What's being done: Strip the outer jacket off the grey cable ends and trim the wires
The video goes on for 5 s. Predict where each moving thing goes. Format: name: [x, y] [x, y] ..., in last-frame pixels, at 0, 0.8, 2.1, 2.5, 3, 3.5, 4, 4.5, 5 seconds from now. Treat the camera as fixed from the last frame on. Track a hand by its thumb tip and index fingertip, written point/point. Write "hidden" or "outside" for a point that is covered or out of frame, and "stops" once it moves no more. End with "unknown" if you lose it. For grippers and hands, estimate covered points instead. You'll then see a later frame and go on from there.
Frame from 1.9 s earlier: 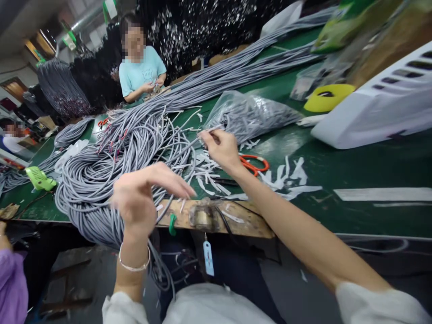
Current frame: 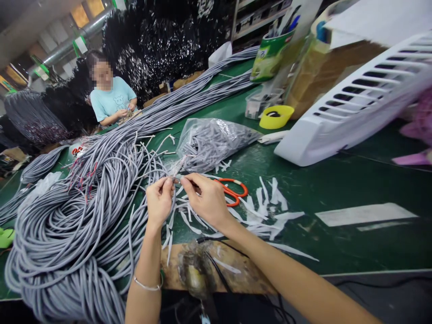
left hand: [174, 177]/[177, 184] [170, 176]/[172, 177] [162, 171]/[179, 188] [183, 183]/[183, 183] [168, 184]/[169, 185] [173, 185]/[177, 187] [166, 180]/[167, 182] [171, 184]/[174, 186] [170, 184]/[175, 185]
right hand: [182, 179]/[181, 187] [175, 189]/[183, 188] unknown

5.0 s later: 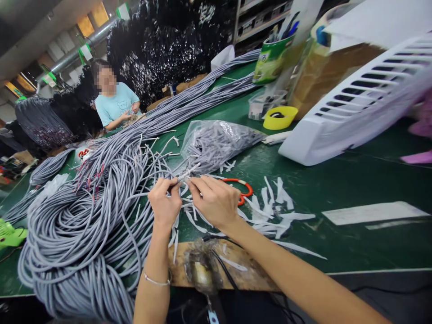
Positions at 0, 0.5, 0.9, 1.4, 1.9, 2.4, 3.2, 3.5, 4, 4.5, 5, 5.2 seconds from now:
grey cable: [183, 181] [181, 181] [181, 179] [186, 179] [184, 179] [180, 180] [167, 180] [176, 178] [187, 174] [179, 181] [167, 172] [182, 177]
thin dark blade tool: hidden hidden hidden [207, 176] [200, 176] [198, 180] [190, 179] [188, 178] [202, 172] [204, 173] hidden hidden
left hand: [176, 183]/[181, 184] [180, 184]/[182, 184] [181, 180]/[184, 186] [194, 182]/[189, 186] [187, 177]/[186, 186] [182, 179]/[185, 180] [168, 172]/[169, 185] [174, 173]/[176, 172] [193, 179]/[190, 170] [177, 173]/[178, 178] [166, 174]/[163, 178] [184, 179]/[170, 176]
right hand: [190, 180]/[190, 185] [196, 188]/[194, 195] [182, 183]/[183, 179] [185, 178]/[193, 180] [183, 182]/[190, 181] [180, 185]/[186, 183] [176, 204]/[181, 206] [178, 182]/[189, 168] [189, 174]/[191, 178] [188, 175]/[192, 179] [200, 161]/[206, 169] [193, 169]/[199, 169]

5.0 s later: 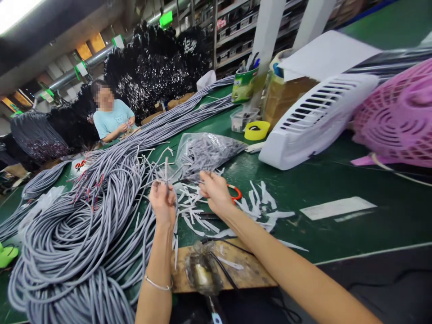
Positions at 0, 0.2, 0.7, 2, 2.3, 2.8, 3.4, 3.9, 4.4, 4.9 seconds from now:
grey cable: [166, 178] [180, 183] [182, 181] [186, 182] [190, 185] [183, 184] [177, 183] [184, 182] [172, 184] [172, 189]
thin dark blade tool: hidden hidden hidden [237, 160] [218, 172] [214, 173] [217, 175] [214, 172] hidden hidden
left hand: [165, 180]/[162, 185] [181, 184]/[168, 182] [185, 183]/[181, 182] [188, 188]/[186, 183] [188, 185]/[190, 188] [170, 180]/[176, 183] [151, 180]/[158, 188] [184, 187]/[185, 182] [156, 180]/[159, 182] [173, 184]/[173, 183]
right hand: [194, 168]/[200, 176] [188, 174]/[193, 175] [211, 167]/[215, 166] [214, 156]/[212, 156] [196, 173]/[194, 178] [196, 173]/[191, 177] [200, 171]/[195, 173] [196, 172]/[191, 172] [183, 183]/[180, 188] [175, 195]/[174, 202]

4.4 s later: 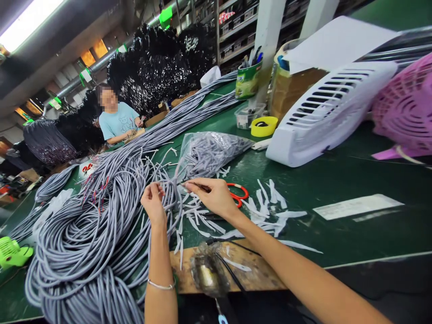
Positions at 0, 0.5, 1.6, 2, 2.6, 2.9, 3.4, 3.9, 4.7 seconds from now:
grey cable: [175, 185] [174, 191] [189, 187] [190, 188] [180, 188] [182, 187] [185, 185] [184, 185] [192, 188]
left hand: [158, 181]/[162, 183] [175, 186]/[175, 184] [185, 190]/[191, 189] [186, 190]/[192, 190] [175, 188]/[179, 186] [177, 188]/[182, 186] [181, 188]/[185, 185] [180, 189]/[184, 186] [190, 190]/[194, 187]
right hand: [186, 184]/[182, 189] [178, 196]/[177, 203] [192, 189]/[198, 197] [191, 184]/[204, 197] [182, 189]/[188, 204] [183, 186]/[191, 203] [187, 183]/[194, 199] [185, 189]/[192, 205] [192, 177]/[202, 191]

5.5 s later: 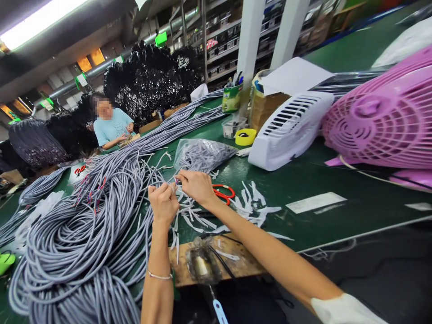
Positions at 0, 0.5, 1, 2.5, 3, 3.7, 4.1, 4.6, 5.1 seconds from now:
grey cable: [175, 183] [173, 179] hidden [176, 181] [185, 190] [165, 182] [169, 178] [175, 179] [167, 180]
black thread snips: [209, 212] [209, 212] [209, 212] [209, 212] [209, 212] [209, 212] [209, 212] [205, 216] [193, 180]
right hand: [176, 174]/[177, 179] [177, 177]/[175, 182] [176, 199]/[165, 203] [179, 180]/[178, 184] [187, 180]/[190, 183] [172, 200]/[177, 208] [209, 193]/[207, 193] [201, 216]/[199, 216] [192, 183]/[193, 181]

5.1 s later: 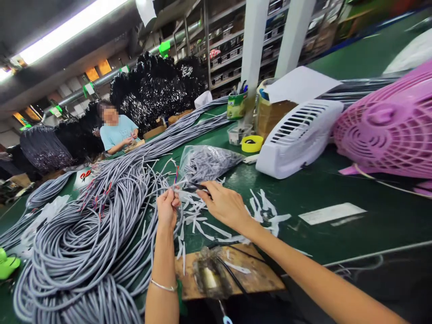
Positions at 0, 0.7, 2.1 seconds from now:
black thread snips: [200, 188] [190, 188] [189, 189]
left hand: [177, 187]/[179, 189] [183, 189]/[180, 199] [181, 191]/[181, 191]
right hand: [200, 191]/[200, 189] [188, 188]/[189, 191] [184, 190]/[186, 186]

